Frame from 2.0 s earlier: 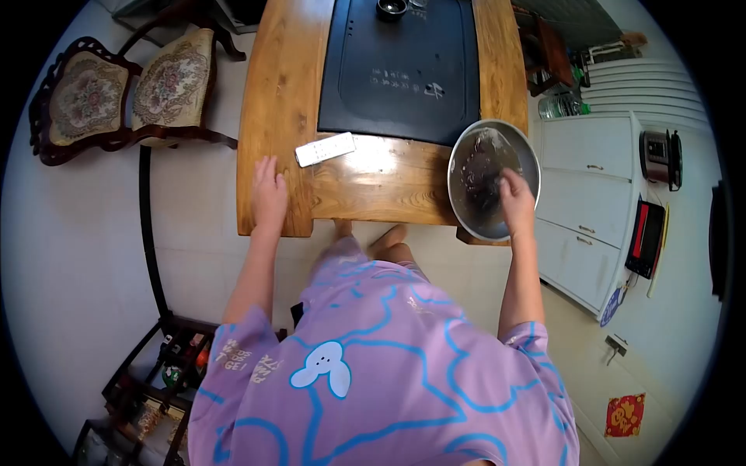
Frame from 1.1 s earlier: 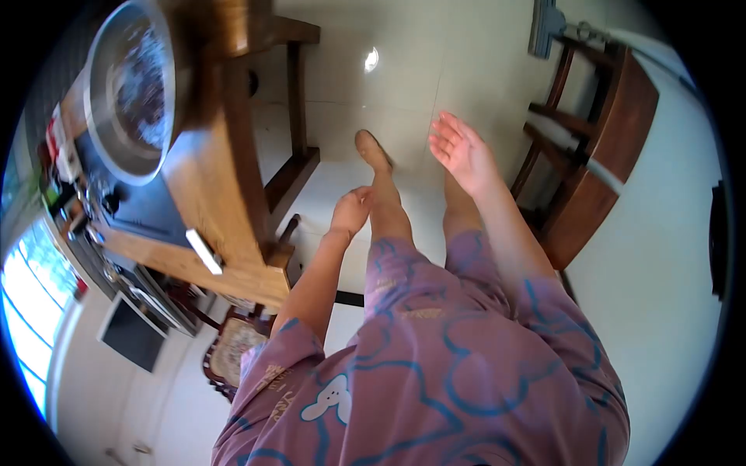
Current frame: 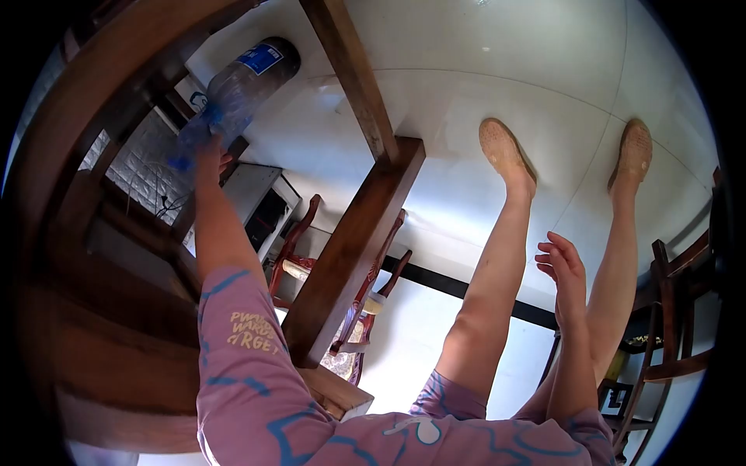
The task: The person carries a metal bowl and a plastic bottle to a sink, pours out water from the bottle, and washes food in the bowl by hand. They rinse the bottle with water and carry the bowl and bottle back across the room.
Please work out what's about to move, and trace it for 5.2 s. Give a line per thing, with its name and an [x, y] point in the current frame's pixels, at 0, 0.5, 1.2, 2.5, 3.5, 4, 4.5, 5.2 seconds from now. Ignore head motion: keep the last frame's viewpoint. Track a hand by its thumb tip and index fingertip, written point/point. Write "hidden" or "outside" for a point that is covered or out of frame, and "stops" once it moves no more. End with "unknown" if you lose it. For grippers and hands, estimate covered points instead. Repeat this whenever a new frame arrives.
large stained plastic bottle with blue handle: [248, 82] [249, 84] [261, 120] [473, 147] hidden hidden hidden hidden
left hand: [222, 133]/[216, 144] [223, 119]/[214, 124] [221, 148]/[222, 163] [294, 315]/[288, 292] unknown
right hand: [555, 248]/[548, 235] [546, 243]/[540, 231] [558, 245]/[551, 231] [474, 185]/[487, 189] unknown

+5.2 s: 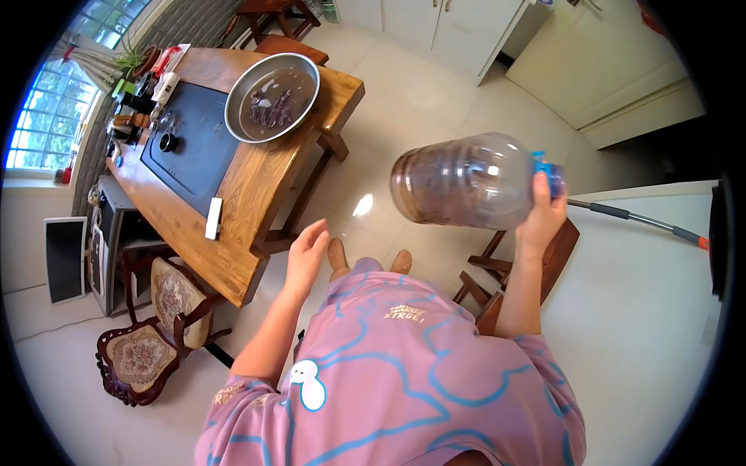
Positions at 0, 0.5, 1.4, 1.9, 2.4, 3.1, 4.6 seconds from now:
round metal bowl: [272, 98] [272, 98] [277, 99] [385, 44] [553, 50] [640, 107] [695, 207]
large stained plastic bottle with blue handle: [472, 181] [494, 156] [559, 116] [600, 93] [637, 99] [664, 135] [711, 266]
dark brown cloth: [273, 111] [273, 111] [274, 109] [387, 48] [555, 53] hidden hidden
left hand: [326, 233]/[324, 219] [282, 189]/[289, 186] [282, 138]/[283, 133] [378, 71]/[378, 68] [538, 41]/[539, 46] [632, 84]/[631, 90] [698, 200]/[696, 201]
right hand: [541, 172]/[549, 165] [548, 146]/[556, 139] [606, 114]/[612, 117] [630, 103]/[635, 106] [655, 108]/[661, 117] [668, 142]/[676, 153] unknown

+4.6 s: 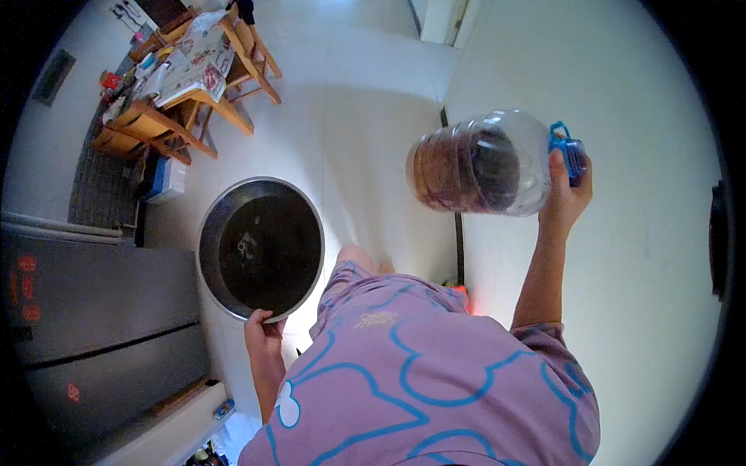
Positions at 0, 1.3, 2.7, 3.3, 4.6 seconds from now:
round metal bowl: [260, 249] outside outside outside outside
large stained plastic bottle with blue handle: [487, 163] outside outside stops
left hand: [268, 313]/[268, 304] outside outside outside outside
right hand: [554, 151]/[565, 144] outside outside outside outside

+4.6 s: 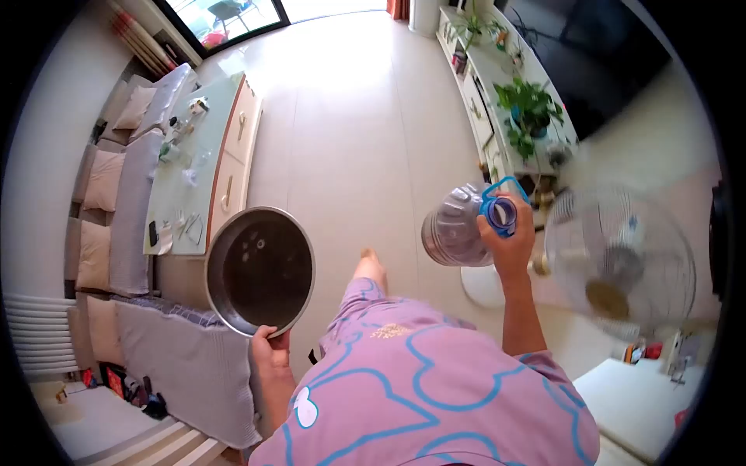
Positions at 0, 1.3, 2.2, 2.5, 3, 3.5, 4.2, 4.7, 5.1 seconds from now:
round metal bowl: [260, 271] [310, 1] outside outside outside outside outside outside outside
large stained plastic bottle with blue handle: [466, 226] outside outside outside outside outside outside outside outside
dark brown cloth: hidden [310, 3] outside outside outside outside outside outside outside
left hand: [271, 328]/[271, 316] [308, 7]/[308, 9] outside outside outside outside outside outside outside
right hand: [484, 219]/[504, 201] outside outside outside outside outside outside outside outside

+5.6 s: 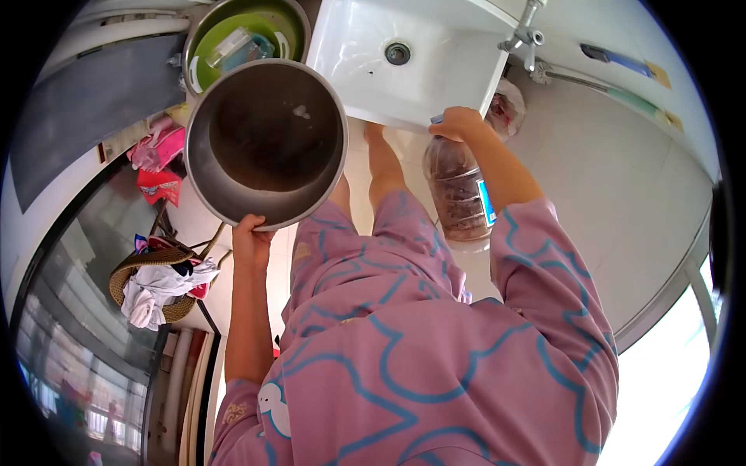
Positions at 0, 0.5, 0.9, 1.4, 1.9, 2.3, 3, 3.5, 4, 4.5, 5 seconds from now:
round metal bowl: [266, 144] [289, 112] [288, 110] [292, 106] [307, 93] [298, 101] [318, 94] [355, 78] [351, 75] [319, 111] [276, 167]
large stained plastic bottle with blue handle: [459, 186] [472, 149] [460, 157] [458, 148] [461, 158] [443, 95] [406, 48] stops
dark brown cloth: [273, 128] [294, 103] [294, 101] [297, 98] [319, 90] [311, 94] [333, 88] [365, 62] [364, 69] [341, 95] [283, 159]
left hand: [258, 218]/[261, 206] [269, 185]/[271, 177] [269, 184]/[268, 174] [266, 178]/[268, 172] [271, 159]/[268, 150] [260, 171]/[260, 158] [274, 159]/[273, 149] [302, 145]/[301, 129] [305, 136]/[309, 126] [299, 179]/[304, 168] [276, 222]/[278, 214]
right hand: [435, 129]/[449, 124] [434, 99]/[446, 97] [423, 95]/[431, 103] [429, 91]/[416, 91] [436, 94]/[425, 90] [475, 26]/[468, 39] [411, 55]/[429, 37] [359, 96]/[347, 56] [363, 101]/[361, 66] [346, 106]/[349, 94] [296, 166]/[290, 156]

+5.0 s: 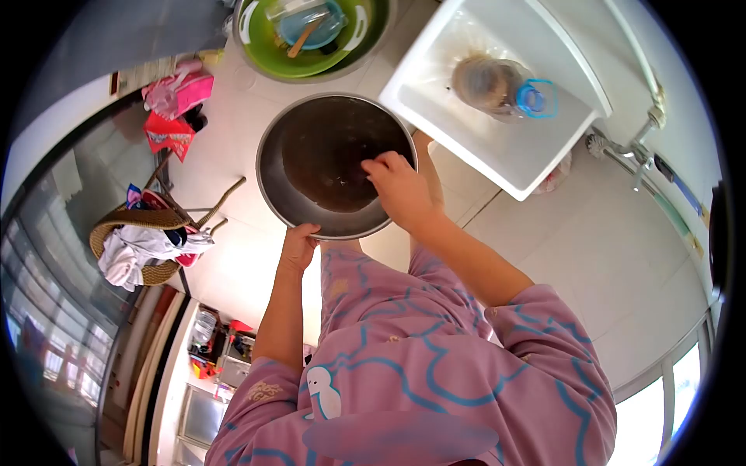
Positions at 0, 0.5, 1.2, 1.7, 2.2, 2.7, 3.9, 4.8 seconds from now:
round metal bowl: [336, 165] [321, 147] [334, 120] [327, 114] [327, 114] [327, 114] [327, 114] [331, 145]
dark brown cloth: [359, 165] [305, 147] [343, 112] [326, 121] [332, 117] [340, 113] [342, 119] [264, 186]
left hand: [314, 226]/[317, 216] [311, 182]/[312, 176] [320, 139]/[323, 134] [322, 125]/[326, 126] [326, 117]/[332, 114] [339, 118]/[340, 110] [336, 105]/[340, 113] [242, 181]/[251, 175]
right hand: [373, 179]/[368, 164] [310, 141]/[310, 133] [348, 114]/[348, 102] [325, 132]/[334, 130] [327, 103]/[330, 99] [344, 102]/[333, 104] [344, 109]/[344, 113] [370, 149]/[374, 145]

